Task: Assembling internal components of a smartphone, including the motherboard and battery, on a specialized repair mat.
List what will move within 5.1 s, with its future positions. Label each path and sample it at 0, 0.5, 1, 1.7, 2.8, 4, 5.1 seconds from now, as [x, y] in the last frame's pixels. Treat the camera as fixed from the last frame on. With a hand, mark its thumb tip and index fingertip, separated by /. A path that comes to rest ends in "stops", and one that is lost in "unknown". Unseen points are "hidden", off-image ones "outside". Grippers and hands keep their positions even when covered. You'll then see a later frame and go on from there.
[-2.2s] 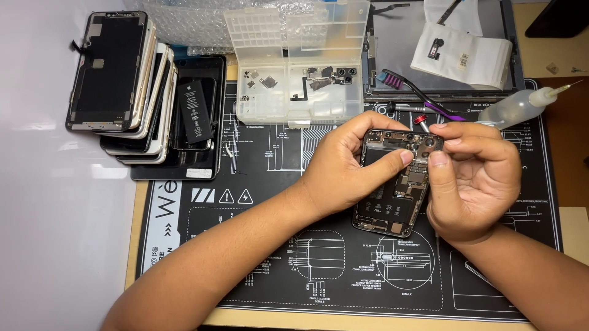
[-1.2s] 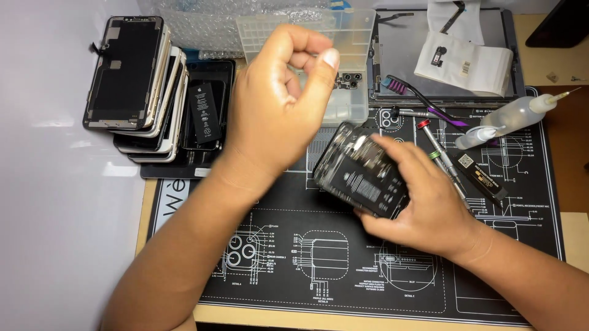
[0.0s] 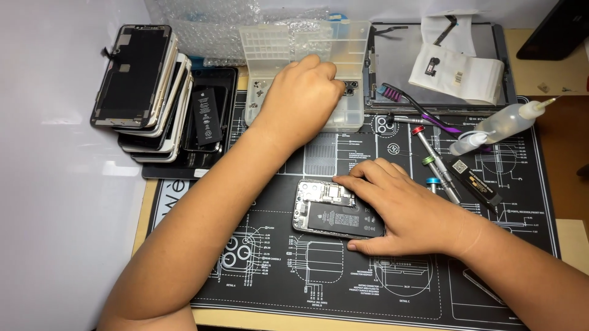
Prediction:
opened smartphone with exposed battery: [342, 211] [342, 212] [342, 213] [343, 213] [342, 213] [351, 209] [357, 222]
dual-lens rear camera module: [350, 87] [350, 87] [350, 87] [349, 94] [349, 67] [358, 138] [363, 162]
left hand: [327, 96]/[326, 96] [327, 97]/[333, 96] [330, 98]/[323, 101] [345, 107]/[338, 86] [349, 78]/[340, 53] [352, 147]/[360, 122] [349, 178]/[370, 142]
right hand: [349, 248]/[333, 180] [350, 250]/[333, 180] [350, 250]/[333, 180] [350, 250]/[333, 180] [349, 249]/[333, 180] [340, 237]/[366, 183] [377, 177]/[378, 180]

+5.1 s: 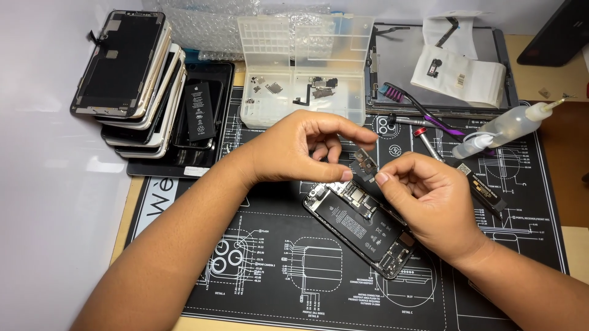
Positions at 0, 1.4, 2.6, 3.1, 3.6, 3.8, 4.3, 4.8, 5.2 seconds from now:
dual-lens rear camera module: [365, 163] [340, 181] [337, 179] [352, 183] [356, 188] stops
left hand: [351, 178]/[374, 140] [336, 166]/[328, 168] [323, 172]/[330, 170] [349, 181]/[344, 176] [362, 208]/[340, 192] [353, 197]/[345, 188] [357, 195]/[347, 187] [352, 176]/[346, 183] [352, 175]/[347, 182]
right hand: [380, 178]/[380, 182] [360, 186]/[356, 189] [331, 249]/[368, 179] [339, 241]/[373, 175] [379, 204]/[380, 199] [376, 208]/[374, 197] [381, 211]/[376, 198] [386, 233]/[365, 198] [388, 235]/[361, 198]

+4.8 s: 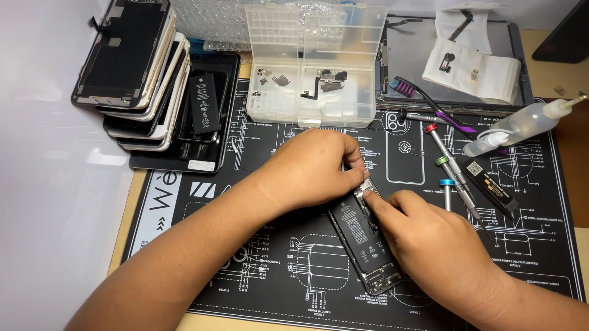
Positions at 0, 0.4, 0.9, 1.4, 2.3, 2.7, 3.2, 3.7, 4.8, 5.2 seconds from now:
left hand: [362, 172]/[355, 179] [362, 170]/[356, 177] [364, 171]/[355, 176] [366, 172]/[357, 175] [365, 174]/[357, 175] [366, 173]/[359, 174] [373, 177]/[355, 175] [361, 189]/[354, 175] [360, 167]/[356, 168] [364, 176]/[356, 163]
right hand: [394, 230]/[373, 195] [396, 233]/[369, 194] [400, 235]/[367, 194] [402, 236]/[368, 195] [404, 234]/[380, 193] [394, 231]/[376, 192] [402, 231]/[376, 191] stops

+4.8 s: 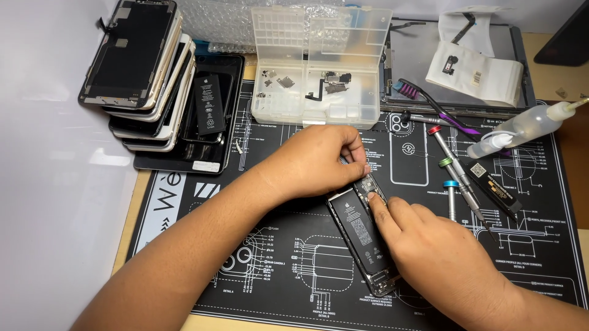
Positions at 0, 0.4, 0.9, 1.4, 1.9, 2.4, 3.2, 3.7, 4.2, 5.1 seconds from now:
small black sensor module with flex cables: [340, 77] [340, 77] [340, 77] [340, 77] [340, 77] [340, 77] [340, 81] [345, 82] [351, 85] [381, 124]
left hand: [364, 168]/[360, 169] [368, 178]/[360, 164] [372, 186]/[361, 167] [319, 102]/[325, 80] [307, 98]/[306, 98] [316, 89]/[321, 81] [318, 88]/[325, 72] [327, 90]/[333, 75] [333, 89]/[336, 78] [344, 107]/[349, 101]
right hand: [407, 236]/[377, 197] [407, 235]/[375, 196] [375, 226]/[373, 195] [354, 231]/[373, 192] [354, 228]/[372, 187] [354, 226]/[372, 186] [394, 199]/[396, 173] [362, 102]/[366, 83] [354, 92]/[356, 89] [381, 136]/[380, 128]

